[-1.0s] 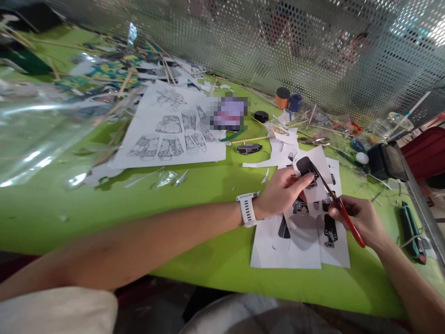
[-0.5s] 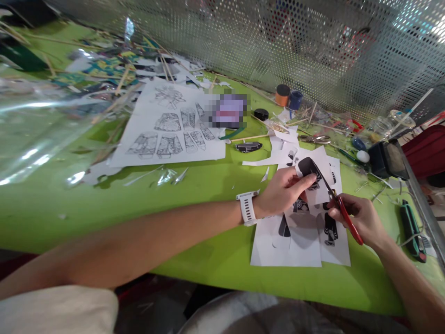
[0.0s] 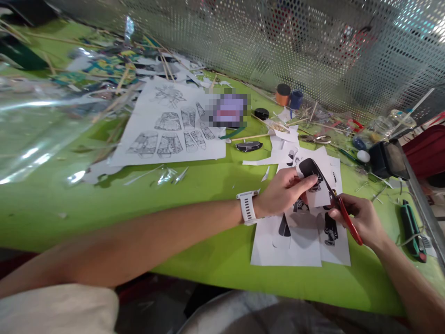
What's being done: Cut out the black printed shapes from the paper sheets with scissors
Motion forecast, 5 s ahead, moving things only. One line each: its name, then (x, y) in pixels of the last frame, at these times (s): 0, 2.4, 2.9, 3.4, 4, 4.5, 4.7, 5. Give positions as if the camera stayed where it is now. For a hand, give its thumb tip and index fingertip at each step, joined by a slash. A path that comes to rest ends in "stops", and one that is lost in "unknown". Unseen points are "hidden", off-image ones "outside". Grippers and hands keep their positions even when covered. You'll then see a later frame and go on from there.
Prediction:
red-handled scissors: (337, 199) (340, 199) (349, 189) (347, 194) (345, 197) stops
small paper piece with black printed shape: (314, 180) (317, 182) (310, 160) (308, 162) (306, 173) (307, 180) (306, 172) (306, 171)
left hand: (321, 178)/(305, 193) (321, 175)/(305, 184) (305, 158)/(302, 161) (310, 164)/(303, 158) (313, 170)/(303, 177) (316, 177)/(307, 182) (316, 178)/(309, 182) (317, 170)/(307, 182)
right hand: (322, 213)/(330, 215) (324, 207)/(330, 212) (334, 200)/(344, 204) (332, 204)/(342, 209) (328, 206)/(337, 210) stops

